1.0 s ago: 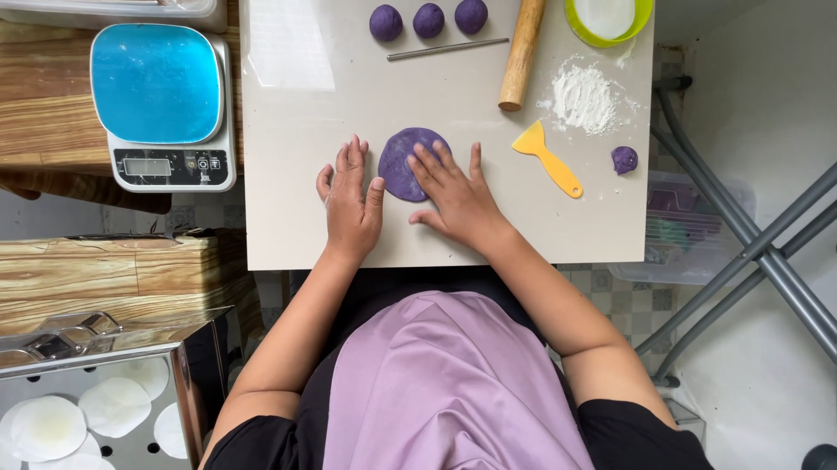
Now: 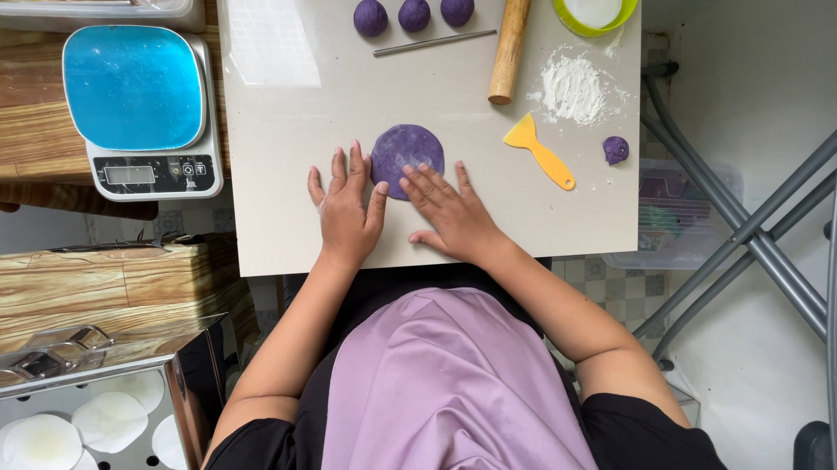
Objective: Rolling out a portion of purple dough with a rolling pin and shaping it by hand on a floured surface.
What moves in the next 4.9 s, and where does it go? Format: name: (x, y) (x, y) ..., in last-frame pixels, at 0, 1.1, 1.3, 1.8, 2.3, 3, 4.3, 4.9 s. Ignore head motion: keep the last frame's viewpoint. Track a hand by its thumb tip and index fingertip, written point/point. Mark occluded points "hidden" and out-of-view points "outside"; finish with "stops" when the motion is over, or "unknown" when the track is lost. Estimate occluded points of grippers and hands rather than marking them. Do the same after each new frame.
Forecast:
left hand: (385, 185)/(362, 149) (407, 170)/(392, 138) (412, 142)/(403, 114) (408, 114)/(406, 109) (381, 77)/(389, 76) (372, 70)/(384, 72) (374, 77)/(385, 78) (378, 79)/(389, 80)
right hand: (406, 247)/(401, 184) (505, 126)/(550, 87) (522, 106)/(566, 76) (491, 129)/(536, 76) (366, 194)/(400, 114) (395, 208)/(415, 136) (364, 207)/(385, 128) (373, 194)/(397, 125)

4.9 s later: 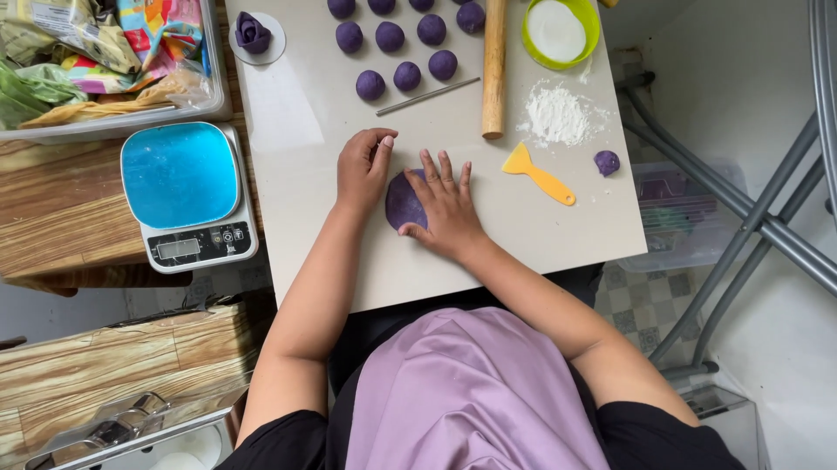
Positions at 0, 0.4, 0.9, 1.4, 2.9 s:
wooden rolling pin: (494, 55) (494, 55) (494, 55) (496, 60) (409, 188)
left hand: (387, 135)/(396, 135) (392, 131)/(402, 133) (391, 130)/(400, 133) (387, 125)/(396, 126) (279, 104)/(294, 98)
right hand: (394, 233)/(407, 170) (398, 235)/(405, 174) (397, 244)/(395, 179) (470, 106)/(485, 64) (384, 168)/(370, 138)

